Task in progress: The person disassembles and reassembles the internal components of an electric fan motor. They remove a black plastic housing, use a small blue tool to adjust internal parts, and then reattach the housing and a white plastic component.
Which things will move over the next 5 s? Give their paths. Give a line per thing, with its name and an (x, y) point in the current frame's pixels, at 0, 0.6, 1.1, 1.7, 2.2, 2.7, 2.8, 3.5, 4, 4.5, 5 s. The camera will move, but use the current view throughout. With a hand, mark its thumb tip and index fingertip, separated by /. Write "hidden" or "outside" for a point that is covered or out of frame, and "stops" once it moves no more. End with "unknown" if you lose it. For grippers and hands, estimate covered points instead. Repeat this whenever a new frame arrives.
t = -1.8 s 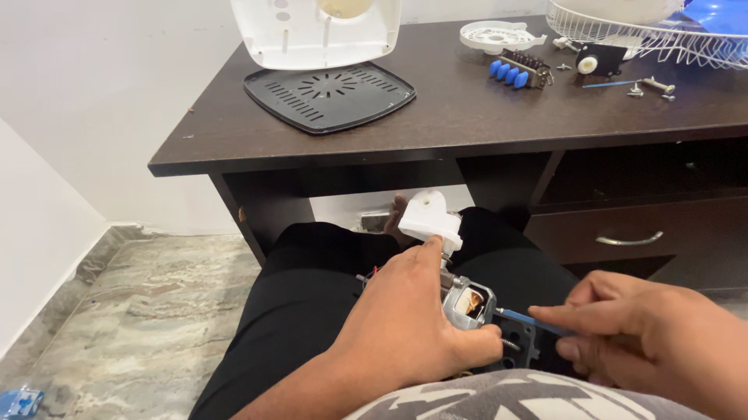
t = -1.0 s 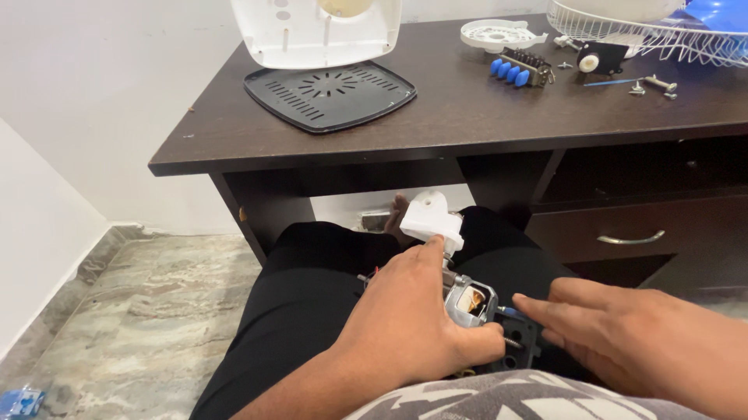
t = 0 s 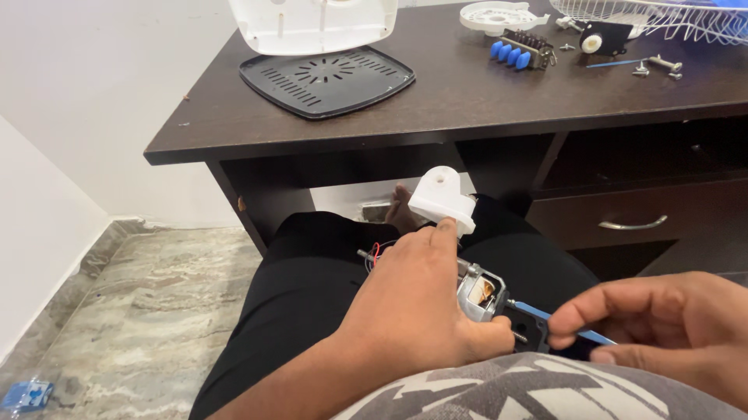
electric fan motor assembly: (470, 296) (470, 298) (472, 296) (469, 296) (459, 290) (460, 291) (460, 292) (462, 292) (457, 290) (455, 306) (453, 306)
thin blue metal tool: (559, 322) (553, 311) (548, 313) (538, 306) (538, 297) (533, 299) (539, 299) (539, 298) (523, 297) stops
left hand: (501, 329)/(441, 229) (500, 330)/(441, 237) (500, 329)/(443, 244) (498, 329)/(441, 239) (498, 321)/(430, 239) (496, 324)/(433, 251) (494, 324)/(432, 255) (493, 323)/(432, 236) (496, 321)/(427, 233) (479, 266)/(440, 259) (475, 271)/(439, 243)
right hand: (583, 356)/(558, 329) (590, 341)/(556, 307) (574, 311)/(565, 315) (555, 307)/(564, 325) (545, 307)/(553, 296) (552, 297)/(542, 292) (554, 303)/(551, 288) (552, 305)/(555, 290) (549, 305)/(552, 308) (553, 311)/(551, 311) (542, 307)/(542, 302)

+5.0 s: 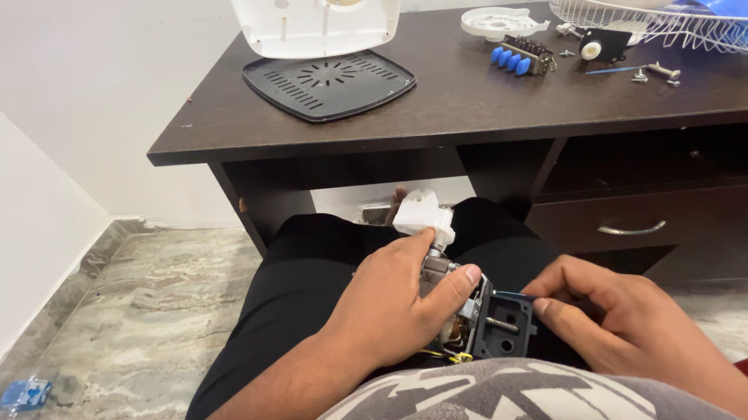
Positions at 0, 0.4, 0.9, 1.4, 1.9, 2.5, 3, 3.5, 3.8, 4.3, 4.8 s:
thin blue metal tool: (522, 296) (523, 298) (519, 297) (523, 297) (535, 297) (540, 299) (526, 297) (531, 294) (538, 295) (525, 296) (529, 311)
left hand: (471, 274)/(436, 246) (474, 274)/(435, 237) (474, 275)/(438, 247) (471, 274)/(434, 248) (473, 273)/(438, 261) (469, 273)/(435, 256) (472, 271)/(435, 246) (471, 272)/(438, 252) (471, 272)/(436, 250) (476, 276)/(440, 254) (497, 301)/(444, 242)
right hand: (538, 310)/(539, 305) (543, 306)/(537, 288) (543, 305)/(535, 307) (550, 309)/(551, 303) (578, 304)/(558, 290) (551, 320)/(555, 308) (549, 318)/(547, 303) (554, 300)/(529, 282) (547, 314)/(541, 301) (548, 307)/(542, 305) (549, 306)/(559, 335)

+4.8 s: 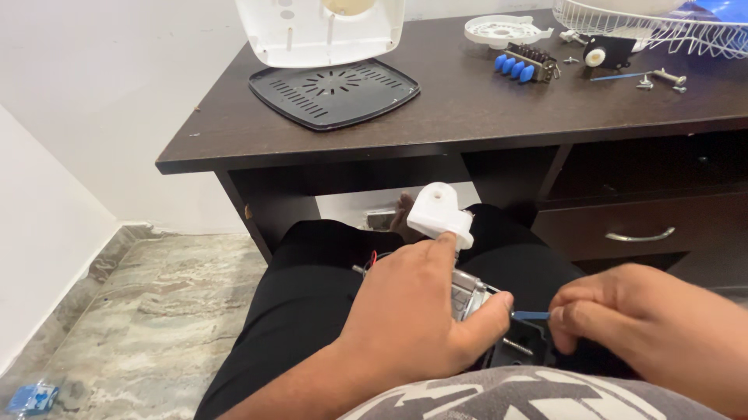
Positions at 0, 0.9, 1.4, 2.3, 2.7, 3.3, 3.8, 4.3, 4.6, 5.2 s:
electric fan motor assembly: (463, 303) (462, 302) (448, 297) (449, 294) (453, 291) (440, 274) (440, 290) (422, 273) (402, 273) (399, 266)
thin blue metal tool: (536, 315) (549, 314) (528, 308) (531, 311) (528, 303) (524, 278) (523, 299) (551, 179) (497, 100) (476, 103)
left hand: (504, 305)/(450, 246) (494, 335)/(449, 245) (483, 329)/(456, 247) (484, 322)/(456, 252) (489, 320)/(453, 246) (476, 308)/(431, 204) (477, 325)/(444, 235) (416, 239)/(433, 250) (374, 216)/(408, 230) (369, 221)/(407, 230)
right hand: (557, 310)/(568, 339) (585, 320)/(572, 324) (550, 330)/(539, 307) (556, 333)/(547, 317) (547, 312)/(541, 316) (549, 281)/(553, 306) (545, 295)/(552, 328) (585, 184)/(559, 193) (515, 100)/(513, 92) (484, 103)/(493, 76)

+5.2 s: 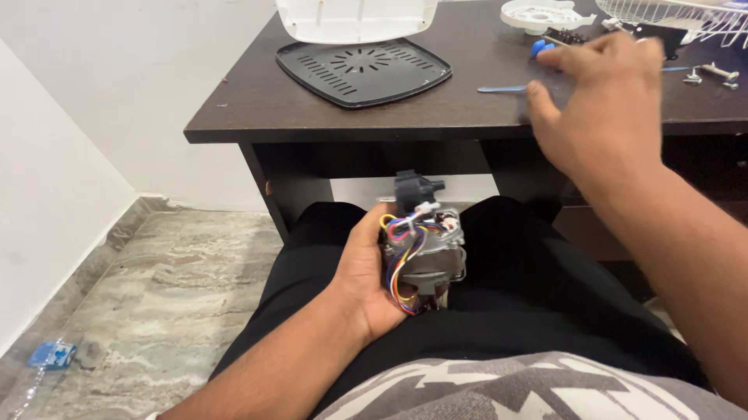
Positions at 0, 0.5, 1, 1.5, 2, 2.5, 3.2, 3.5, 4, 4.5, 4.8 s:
electric fan motor assembly: (424, 251) (432, 259) (444, 269) (449, 271) (455, 271) (466, 271) (461, 273) (463, 272) (462, 275) (466, 272) (474, 276)
left hand: (397, 203)/(436, 215) (412, 207)/(447, 225) (431, 213)/(451, 234) (465, 225)/(471, 265) (464, 243)/(472, 270) (473, 272)/(483, 264) (475, 299)/(475, 258) (478, 256)/(482, 273) (492, 286)/(492, 279) (497, 286)/(496, 281) (502, 313)/(492, 296)
right hand: (529, 86)/(542, 57) (436, 268)/(420, 216) (458, 269)/(489, 256) (455, 262)/(481, 268) (473, 300)/(455, 280) (526, 220)/(509, 216) (488, 290)/(468, 278) (504, 330)/(488, 322) (507, 325)/(492, 329) (523, 243)/(517, 267) (502, 246)/(512, 236)

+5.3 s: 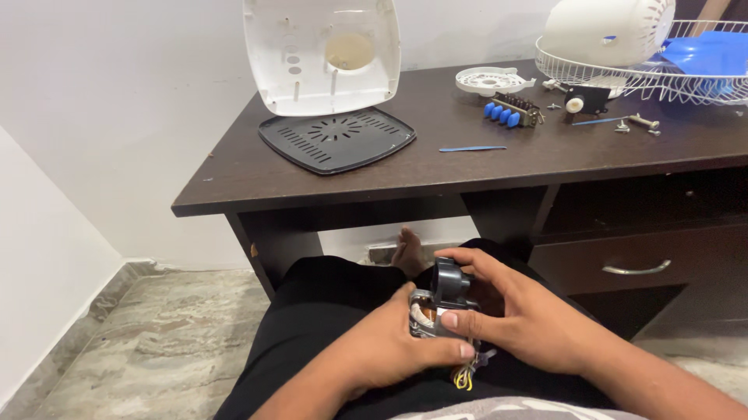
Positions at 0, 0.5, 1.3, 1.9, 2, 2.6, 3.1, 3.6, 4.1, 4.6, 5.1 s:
electric fan motor assembly: (442, 321) (430, 324) (426, 327) (433, 324) (432, 325) (428, 325) (428, 326) (426, 330) (423, 325) (422, 331) (417, 331)
black timer with white knob: (586, 100) (586, 100) (586, 100) (586, 100) (586, 100) (586, 100) (560, 108) (533, 111) stops
left hand: (464, 352)/(441, 304) (359, 255)/(373, 261) (313, 307)/(290, 306) (440, 292)/(440, 265) (444, 301)/(439, 268) (442, 301)/(430, 274) (441, 303)/(429, 276) (440, 303)/(431, 275) (437, 301)/(429, 272) (417, 310)/(424, 271) (410, 313)/(418, 273)
right hand: (445, 318)/(434, 259) (437, 324)/(429, 266) (438, 324)/(429, 264) (441, 325)/(446, 273) (435, 326)/(434, 280) (602, 89)/(630, 66) (563, 123)/(561, 116) (596, 135)/(585, 139) (645, 147)/(657, 130) (673, 136)/(683, 107) (665, 137)/(656, 116)

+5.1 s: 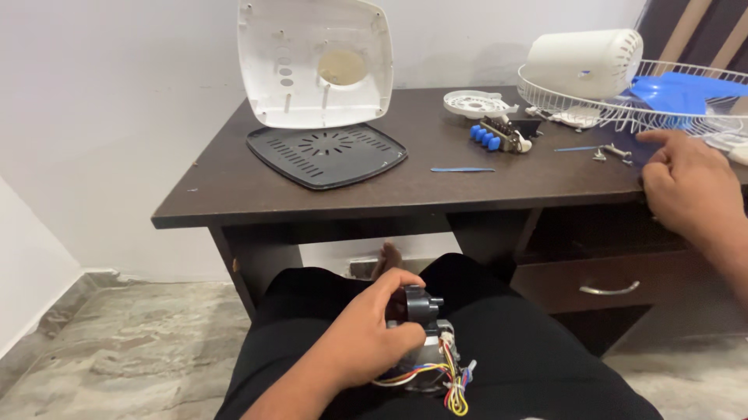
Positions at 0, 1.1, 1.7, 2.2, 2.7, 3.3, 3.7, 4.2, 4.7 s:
switch block with four blue buttons: (496, 135) (496, 135) (496, 135) (496, 135) (496, 135) (496, 135) (497, 140) (518, 123) (573, 88)
black timer with white knob: (524, 133) (524, 133) (524, 133) (524, 133) (524, 133) (524, 133) (533, 136) (561, 132) (602, 117)
left hand: (416, 335)/(423, 294) (418, 333)/(424, 293) (429, 314)/(423, 295) (405, 287)/(423, 295) (430, 326)/(422, 310) (431, 321)/(418, 311) stops
right hand: (660, 163)/(651, 142) (672, 154)/(662, 147) (696, 180)/(678, 181) (662, 232)/(684, 177) (657, 237)/(681, 180) (557, 124)/(580, 100) (506, 153)/(515, 125) (557, 111)/(556, 120) (614, 87)/(614, 90)

